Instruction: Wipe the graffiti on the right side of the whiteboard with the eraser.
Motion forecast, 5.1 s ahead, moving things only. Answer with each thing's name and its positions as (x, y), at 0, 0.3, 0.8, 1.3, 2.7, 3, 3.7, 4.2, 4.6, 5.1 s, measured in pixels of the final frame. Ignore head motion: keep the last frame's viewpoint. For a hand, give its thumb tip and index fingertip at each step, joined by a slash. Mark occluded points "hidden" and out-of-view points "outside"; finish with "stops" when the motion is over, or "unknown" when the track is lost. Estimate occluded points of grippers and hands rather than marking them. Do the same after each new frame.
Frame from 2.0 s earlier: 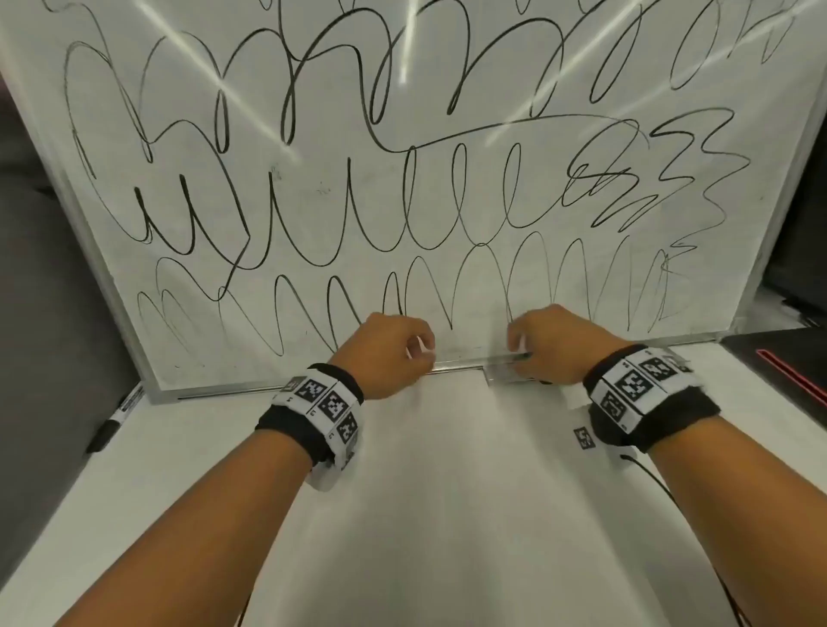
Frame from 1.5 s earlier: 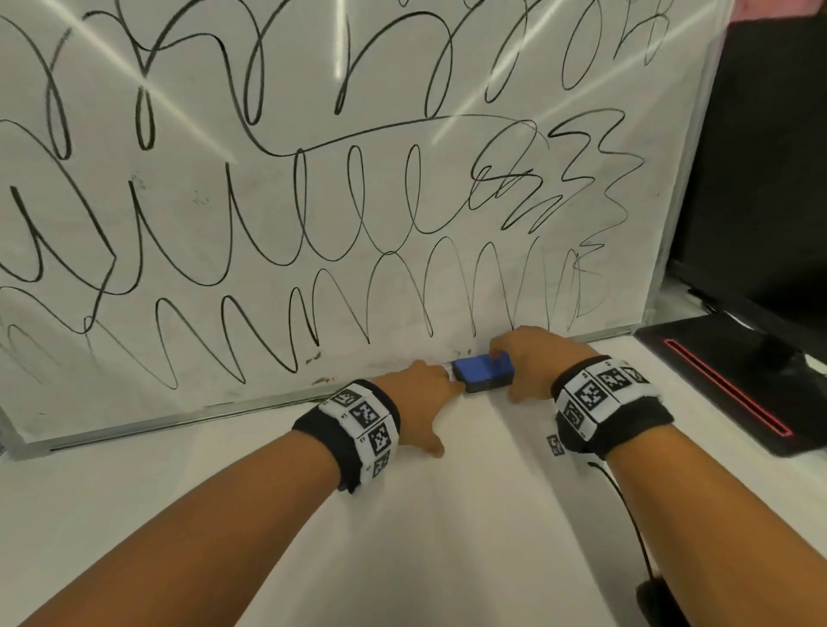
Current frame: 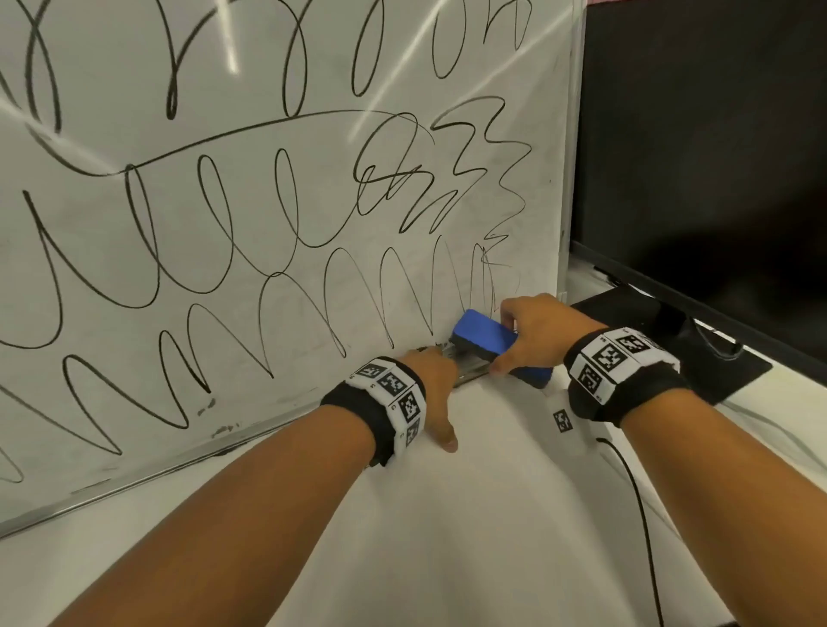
blue whiteboard eraser: (499, 346) (522, 344) (517, 311) (516, 347) (530, 324) (502, 322) (482, 313) (477, 313) (499, 284) (495, 291)
left hand: (456, 451)/(437, 396) (463, 445)/(453, 385) (462, 444)/(454, 385) (463, 444)/(455, 385) (462, 444)/(454, 383) (464, 446)/(451, 385) (454, 460)/(449, 378) (446, 467)/(444, 384) (443, 465)/(447, 384) (446, 458)/(449, 387)
right hand: (489, 370)/(505, 334) (501, 356)/(523, 312) (496, 328)/(519, 278) (496, 357)/(504, 310) (506, 319)/(525, 289) (486, 301)/(512, 290) (458, 304)/(488, 277) (456, 306)/(479, 272) (478, 275)/(505, 247) (478, 283)/(500, 250)

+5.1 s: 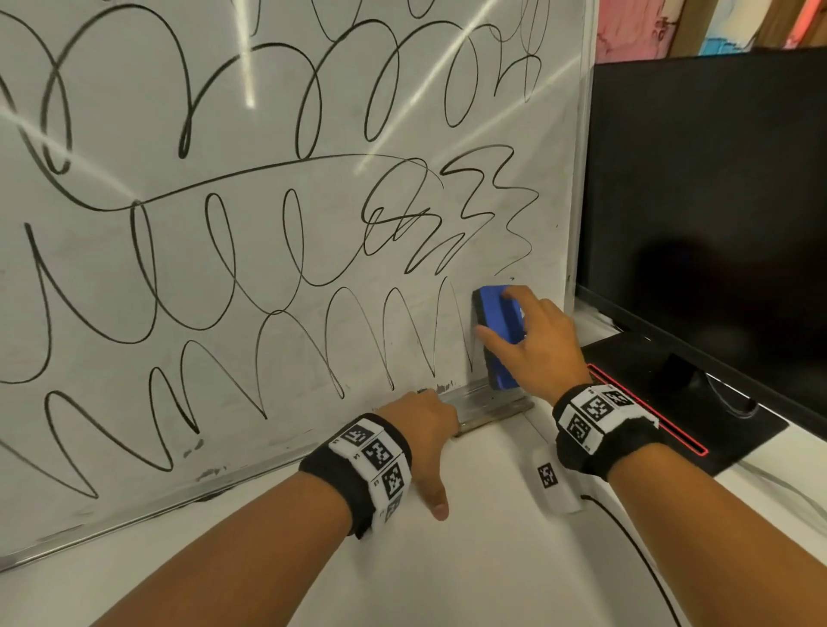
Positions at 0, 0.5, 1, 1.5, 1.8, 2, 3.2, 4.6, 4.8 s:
blue whiteboard eraser: (500, 335) (515, 321) (517, 295) (527, 288) (509, 280) (526, 265) (523, 233) (522, 178) (521, 197)
left hand: (445, 514)/(450, 432) (454, 497)/(445, 431) (450, 498)/(454, 427) (450, 496)/(457, 425) (452, 494)/(460, 423) (452, 494)/(463, 421) (453, 497)/(467, 415) (453, 492)/(466, 416) (450, 489)/(467, 415)
right hand: (483, 326)/(506, 292) (498, 305)/(524, 282) (501, 288)/(530, 257) (514, 284)/(545, 248) (502, 282)/(528, 241) (513, 262)/(544, 226) (513, 228)/(546, 191) (511, 177)/(542, 129) (510, 194)/(536, 146)

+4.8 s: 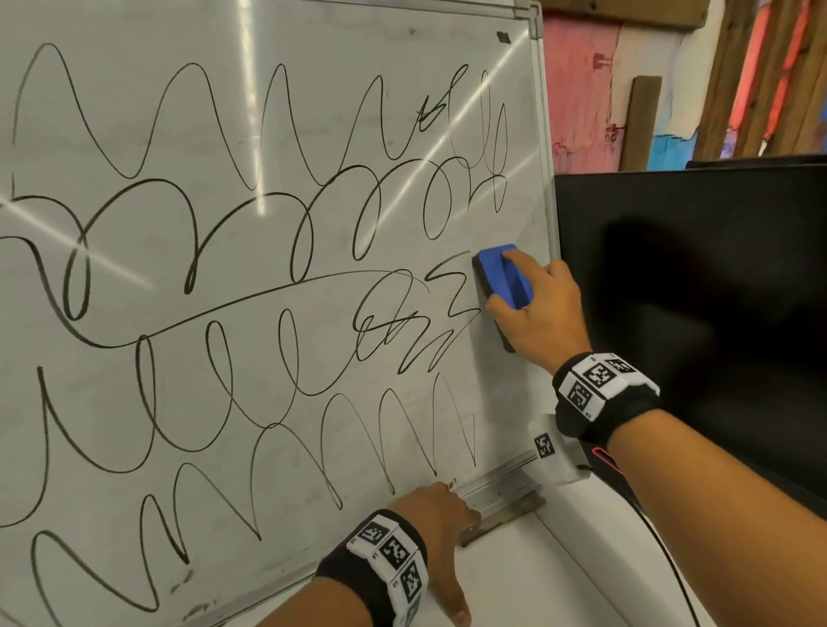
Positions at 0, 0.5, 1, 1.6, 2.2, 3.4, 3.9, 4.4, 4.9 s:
blue whiteboard eraser: (504, 295) (505, 292) (499, 269) (505, 239) (521, 235) (507, 226) (499, 206) (497, 196) (498, 191)
left hand: (461, 615)/(473, 518) (486, 568)/(488, 496) (473, 314)/(470, 317) (377, 99)/(371, 75) (373, 16)/(334, 4) (375, 23)/(340, 5) stops
right hand: (493, 293)/(512, 249) (493, 292)/(511, 246) (488, 267)/(505, 223) (493, 234)/(512, 190) (511, 227)/(529, 184) (493, 221)/(510, 181) (485, 200)/(507, 160) (486, 192)/(511, 150) (486, 184)/(514, 146)

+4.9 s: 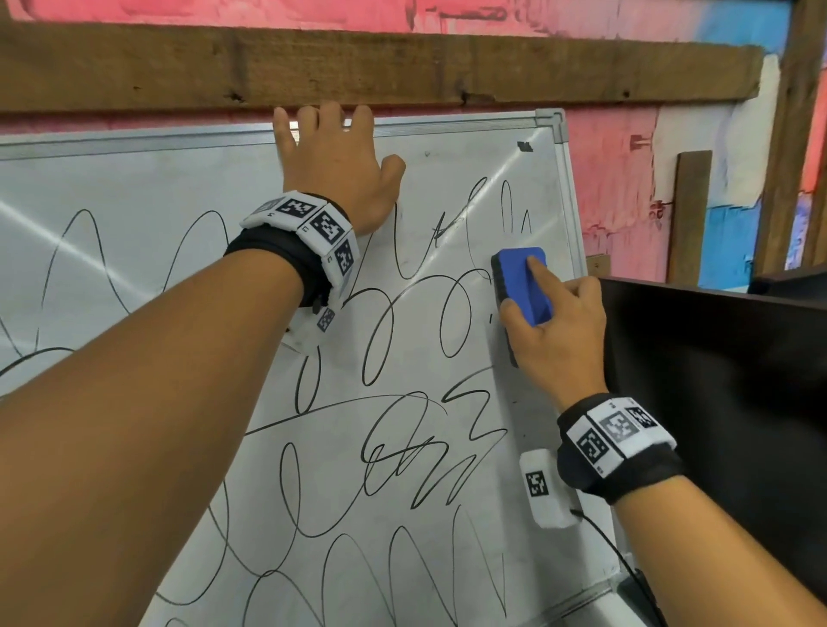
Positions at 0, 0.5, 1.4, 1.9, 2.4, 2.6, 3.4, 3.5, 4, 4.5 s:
blue whiteboard eraser: (523, 303) (525, 269) (507, 234) (513, 289) (494, 236) (494, 252) (514, 300) (501, 314) (511, 318) (511, 371)
left hand: (387, 155)/(359, 131) (388, 154)/(361, 129) (385, 151)/(361, 128) (387, 150)/(362, 126) (384, 153)/(360, 131) (384, 154)/(361, 134) (377, 157)/(358, 130) (373, 157)/(355, 132) (369, 173)/(350, 116) (373, 200)/(356, 143)
right hand: (509, 297)/(540, 255) (514, 269)/(534, 239) (496, 242)/(514, 213) (501, 299)/(524, 264) (485, 247)/(500, 216) (484, 263)/(502, 229) (502, 307)/(522, 274) (489, 325)/(506, 289) (499, 322)/(518, 290) (497, 375)/(513, 347)

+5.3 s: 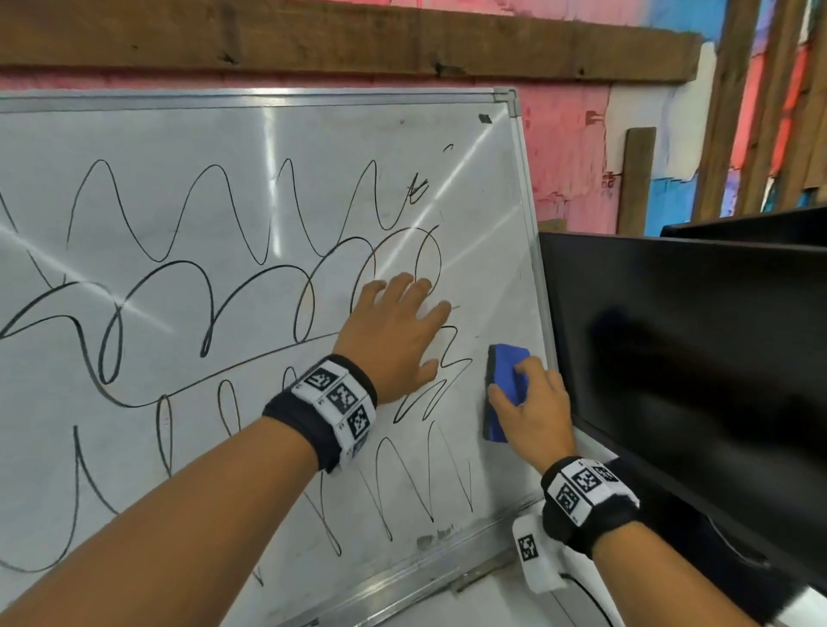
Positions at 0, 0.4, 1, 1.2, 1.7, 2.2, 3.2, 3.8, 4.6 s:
blue whiteboard eraser: (507, 392) (499, 402) (472, 453) (477, 462) (464, 528) (470, 532) (460, 497) (456, 468) (457, 448)
left hand: (437, 360)/(440, 302) (419, 408)/(429, 353) (420, 566)/(417, 545) (407, 616)/(391, 608) (385, 614)/(408, 587) (382, 614)/(407, 590) (379, 618)/(404, 592) (385, 611)/(402, 592) (399, 587)/(406, 578)
right hand: (494, 386)/(512, 371) (488, 391)/(509, 381) (457, 447)/(477, 426) (465, 450)/(486, 438) (454, 502)/(478, 502) (467, 500)/(490, 507) (443, 493)/(461, 466) (440, 470)/(455, 432) (444, 455)/(455, 420)

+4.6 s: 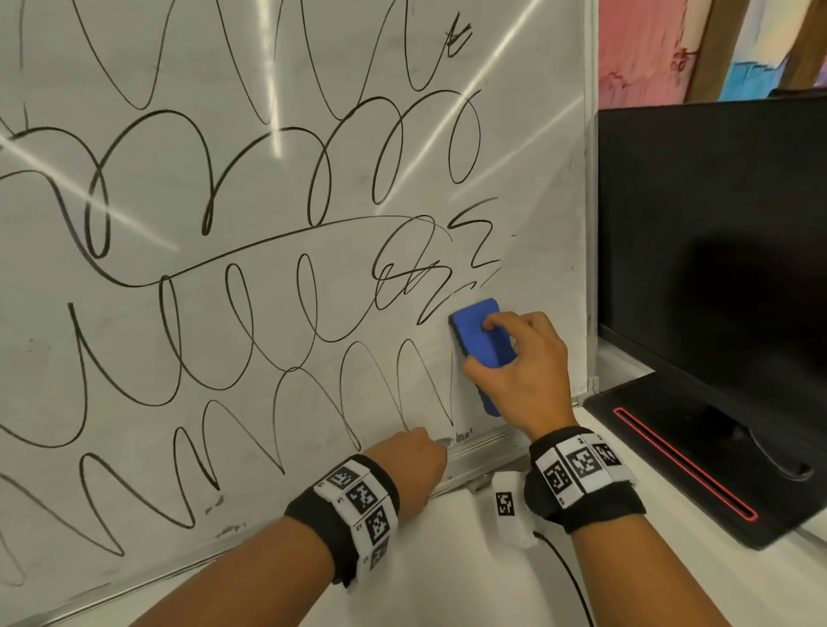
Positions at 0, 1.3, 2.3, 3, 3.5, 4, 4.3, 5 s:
blue whiteboard eraser: (485, 353) (504, 318) (510, 270) (509, 255) (490, 256) (477, 267) (481, 267) (487, 235)
left hand: (418, 481)/(424, 474) (440, 472)/(448, 469) (481, 408)/(494, 404) (384, 118)/(385, 88) outside outside outside outside
right hand: (470, 360)/(483, 324) (489, 317)/(511, 267) (494, 263)/(521, 216) (496, 244)/(528, 203) (473, 252)/(498, 199) (463, 270)/(477, 214) (465, 270)/(481, 214) (470, 229)/(494, 176)

